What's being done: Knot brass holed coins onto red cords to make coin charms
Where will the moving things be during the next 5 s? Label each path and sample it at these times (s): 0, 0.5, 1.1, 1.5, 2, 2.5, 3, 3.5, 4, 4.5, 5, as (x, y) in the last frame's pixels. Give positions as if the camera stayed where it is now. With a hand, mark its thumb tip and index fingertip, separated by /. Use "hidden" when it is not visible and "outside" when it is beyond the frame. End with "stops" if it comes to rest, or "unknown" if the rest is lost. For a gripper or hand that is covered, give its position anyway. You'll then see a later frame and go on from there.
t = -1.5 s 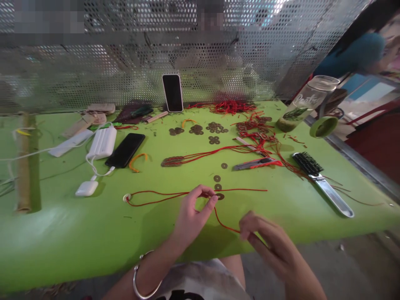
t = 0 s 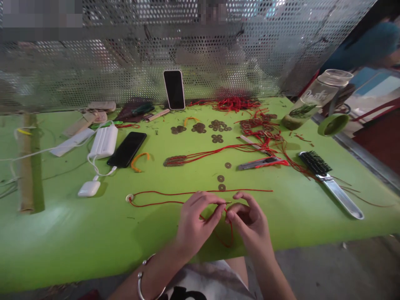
red cord with a knotted brass coin: (179, 195) (178, 195) (179, 195) (182, 197) (201, 194) (207, 203) (204, 203) (203, 203) stops
brass holed coin: (226, 203) (226, 203) (230, 205) (232, 209) (215, 211) (199, 205) (192, 206) (173, 210) (171, 208) (164, 209) (163, 207)
left hand: (223, 206)/(225, 206) (224, 207)/(228, 205) (228, 210)/(232, 209) (229, 208)/(232, 211) (213, 211)/(213, 212) (200, 212)/(201, 198) (191, 210)/(192, 204) (172, 212)/(174, 206) (169, 211)/(172, 205) (162, 212)/(164, 205) (161, 211)/(163, 204)
right hand: (228, 210)/(235, 199) (232, 209)/(235, 198) (229, 209)/(224, 199) (233, 210)/(233, 208) (273, 193)/(275, 191) (277, 194)/(280, 193) (273, 194)/(275, 195) (274, 196)/(274, 188) (271, 193)/(269, 191) (269, 191)/(267, 187) (271, 191)/(268, 188)

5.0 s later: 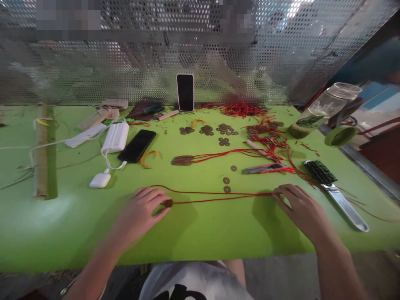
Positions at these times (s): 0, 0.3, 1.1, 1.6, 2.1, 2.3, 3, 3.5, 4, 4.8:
red cord with a knotted brass coin: (206, 201) (207, 201) (209, 194) (211, 194) (210, 193) (211, 194) (210, 193) (189, 194) (164, 196) (182, 177)
brass holed coin: (169, 203) (159, 204) (147, 196) (148, 193) (147, 193) (147, 193) (147, 194) stops
left hand: (167, 206)/(169, 200) (157, 207)/(160, 201) (149, 198)/(149, 193) (149, 194)/(149, 192) (147, 195)/(149, 192) (148, 195)/(148, 192) (147, 195)/(149, 191) (147, 199)/(150, 193) (148, 200)/(148, 195) (148, 201)/(147, 196)
right hand: (276, 196)/(272, 193) (276, 197)/(274, 195) (277, 197)/(273, 193) (280, 196)/(275, 194) (280, 194)/(276, 192) (278, 193)/(278, 195) (280, 195)/(277, 194) (228, 199)/(225, 205) (160, 190)/(157, 192) (154, 196)/(149, 194)

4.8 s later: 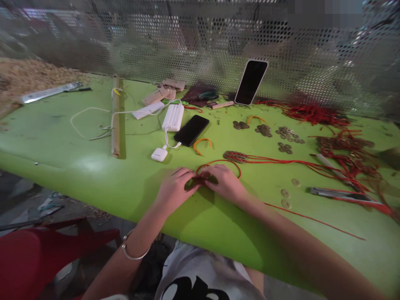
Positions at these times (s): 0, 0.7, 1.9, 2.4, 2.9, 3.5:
red cord with a knotted brass coin: (238, 171) (238, 170) (232, 183) (272, 197) (272, 201) (264, 197)
right hand: (204, 181)/(200, 177) (201, 182)/(198, 179) (265, 170)/(263, 166) unknown

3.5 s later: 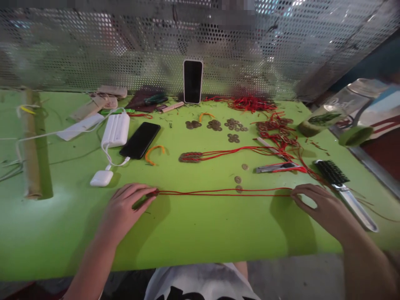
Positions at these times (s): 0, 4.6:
red cord with a knotted brass coin: (222, 193) (234, 200)
brass holed coin: (154, 193) (182, 202)
left hand: (153, 197)/(156, 189) (183, 207)/(184, 205)
right hand: (293, 197)/(291, 194) (293, 190)/(288, 183)

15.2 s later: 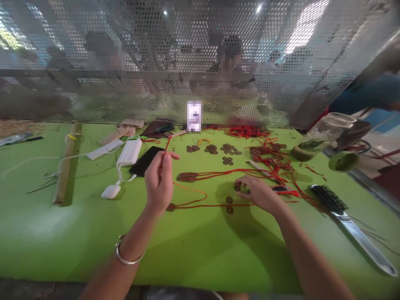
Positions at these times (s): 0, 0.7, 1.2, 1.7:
red cord with a knotted brass coin: (205, 202) (213, 199) (218, 199) (220, 200)
left hand: (172, 156)/(181, 160) (208, 189)/(206, 199) (216, 200)/(214, 208) (215, 200)/(214, 208)

